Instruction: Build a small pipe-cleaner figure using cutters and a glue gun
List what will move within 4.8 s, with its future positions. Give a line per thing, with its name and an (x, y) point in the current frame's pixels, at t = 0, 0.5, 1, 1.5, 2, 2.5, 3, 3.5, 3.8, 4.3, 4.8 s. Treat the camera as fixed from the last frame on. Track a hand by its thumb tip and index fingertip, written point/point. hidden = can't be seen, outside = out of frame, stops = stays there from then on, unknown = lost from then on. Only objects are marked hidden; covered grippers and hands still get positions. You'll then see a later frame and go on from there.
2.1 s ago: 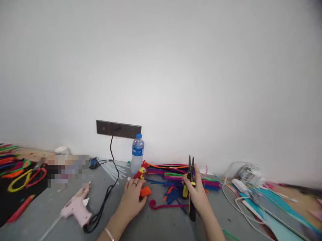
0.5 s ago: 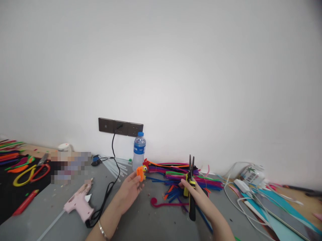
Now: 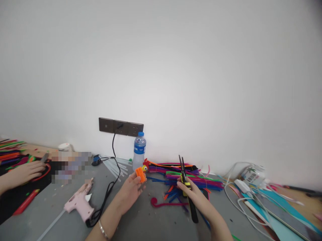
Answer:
black and yellow pliers: (187, 185) (186, 184) (170, 179) (158, 182) (154, 184) (152, 186) (152, 188) (150, 189) (149, 189) (150, 188) (161, 181)
orange pipe-cleaner piece: (141, 175) (143, 176) (140, 175) (135, 173) (134, 172) (134, 172) (133, 172) (133, 171) (132, 171) (132, 171) (136, 170)
left hand: (140, 176)/(141, 173) (148, 182)/(143, 176) (143, 178)/(140, 174) (138, 174)/(135, 171) (135, 174)/(133, 171) (134, 174)/(133, 172) (133, 174)/(132, 172) (133, 172)/(133, 171) (133, 172)/(133, 171) (133, 172)/(132, 171) (136, 172)/(136, 167)
right hand: (178, 181)/(177, 180) (178, 182)/(177, 180) (168, 184)/(169, 175) (161, 189)/(161, 180) (154, 192)/(156, 188) (151, 194)/(153, 189) (150, 195)/(152, 191) (146, 197)/(150, 195) (147, 196)/(149, 196) (148, 194)/(149, 193) (158, 186)/(159, 184)

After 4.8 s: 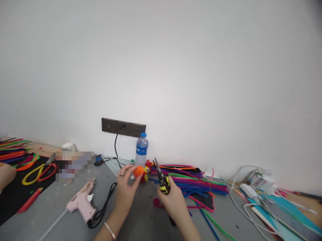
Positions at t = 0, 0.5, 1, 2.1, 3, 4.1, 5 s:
orange pipe-cleaner piece: (138, 171) (140, 174) (139, 175) (141, 173) (143, 176) (142, 176) (145, 177)
left hand: (138, 173)/(138, 168) (140, 176)/(139, 171) (139, 177)/(139, 173) (140, 175)/(140, 171) (142, 178)/(142, 174) (141, 177)/(141, 173) (145, 180)/(145, 172)
right hand: (160, 188)/(161, 186) (161, 192)/(161, 182) (160, 197)/(160, 190) (161, 186)/(165, 185) (163, 197)/(160, 190) (163, 195)/(160, 186) (168, 187)/(168, 178)

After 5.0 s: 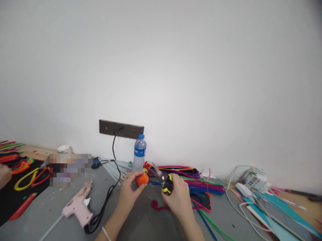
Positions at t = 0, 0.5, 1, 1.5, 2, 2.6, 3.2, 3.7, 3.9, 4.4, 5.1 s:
black and yellow pliers: (166, 183) (161, 185) (164, 185) (166, 185) (162, 188) (159, 192) (159, 191) (167, 184) (171, 183) (170, 184) (183, 179)
orange pipe-cleaner piece: (143, 179) (142, 182) (138, 196) (141, 188) (142, 181) (140, 181) (138, 181) (139, 180) (141, 177) (142, 180) (145, 188)
left hand: (143, 182)/(143, 174) (146, 186)/(145, 175) (143, 184)/(144, 185) (144, 192)/(144, 187) (143, 184)/(141, 172) (139, 184)/(139, 173) (139, 183)/(140, 172) (141, 180)/(139, 175) (140, 176)/(137, 173) (142, 177)/(141, 177) (145, 182)/(145, 182)
right hand: (166, 188)/(166, 179) (162, 192)/(161, 182) (163, 191)/(163, 182) (164, 190)/(164, 181) (163, 195)/(161, 184) (162, 202)/(159, 188) (164, 201)/(161, 193) (163, 188)/(166, 186) (166, 184)/(169, 184) (163, 186)/(167, 186) (176, 180)/(181, 177)

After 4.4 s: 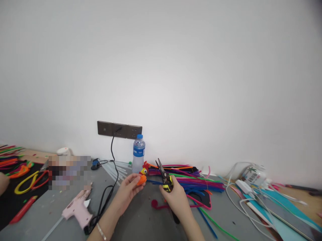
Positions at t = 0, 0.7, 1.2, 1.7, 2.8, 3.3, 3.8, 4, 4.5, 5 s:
black and yellow pliers: (167, 183) (180, 177) (201, 192) (224, 208) stops
orange pipe-cleaner piece: (141, 180) (144, 187) (147, 192) (144, 188) (143, 191) (145, 192) (140, 190) (140, 190) hidden hidden
magenta pipe cleaner with coiled end: (155, 204) (155, 204) (155, 204) (155, 204) (163, 176) (152, 184) (151, 185) (151, 187) (150, 187) (149, 184)
left hand: (141, 176)/(141, 177) (144, 181)/(144, 182) (148, 188)/(145, 184) (146, 182)/(144, 184) (145, 198)/(148, 185) (148, 197)/(150, 190) (150, 192)/(151, 185) (149, 188)/(149, 188) (150, 188)/(146, 194) (150, 187)/(144, 194)
right hand: (162, 185)/(166, 185) (176, 179)/(180, 176) unknown

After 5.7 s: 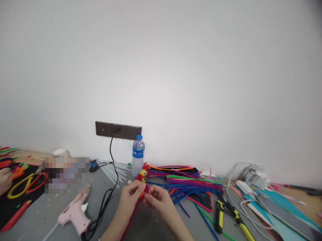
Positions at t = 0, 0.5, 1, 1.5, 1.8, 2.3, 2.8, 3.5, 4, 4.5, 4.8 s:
magenta pipe cleaner with coiled end: (146, 190) (147, 190) (151, 197) (152, 196) (151, 195) (150, 193) (153, 203) (149, 191) (158, 183) (153, 186) (151, 189)
left hand: (146, 185)/(146, 195) (146, 184)/(144, 199) (150, 190)/(150, 184) (152, 194)/(150, 192) (151, 192)/(147, 190) (150, 189)/(146, 193) (154, 199)/(148, 203) (150, 189)/(146, 194) (151, 189)/(155, 196) (145, 186)/(147, 183) (146, 185)/(149, 183)
right hand: (145, 194)/(149, 197) (145, 192)/(149, 198) (149, 198)/(156, 202) (152, 190)/(154, 196) (150, 193)/(154, 200) (147, 193)/(154, 198) (148, 204)/(155, 208) (150, 189)/(153, 194) (161, 180)/(162, 185) (156, 185)/(158, 190) (153, 187)/(156, 193)

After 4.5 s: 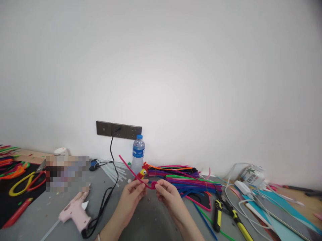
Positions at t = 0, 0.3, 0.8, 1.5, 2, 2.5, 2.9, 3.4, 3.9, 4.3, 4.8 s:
magenta pipe cleaner with coiled end: (152, 185) (150, 187) (149, 193) (151, 198) (151, 196) (144, 187) (142, 185) (146, 191) (150, 203) (150, 192) (149, 193)
left hand: (145, 184)/(147, 182) (146, 184)/(148, 182) (150, 189)/(151, 189) (153, 195)/(151, 206) (153, 193)/(152, 203) (144, 183)/(144, 189) (142, 180)/(142, 186) (147, 187)/(144, 193) (153, 201)/(151, 207) (151, 192)/(149, 194) (150, 190)/(145, 195)
right hand: (155, 184)/(157, 189) (152, 186)/(155, 192) (149, 190)/(155, 197) (151, 189)/(150, 190) (158, 182)/(158, 183) (156, 183)/(156, 186) (151, 193)/(147, 197) (156, 198)/(148, 194) (153, 203)/(153, 206) (150, 194)/(155, 196) (149, 193)/(155, 196)

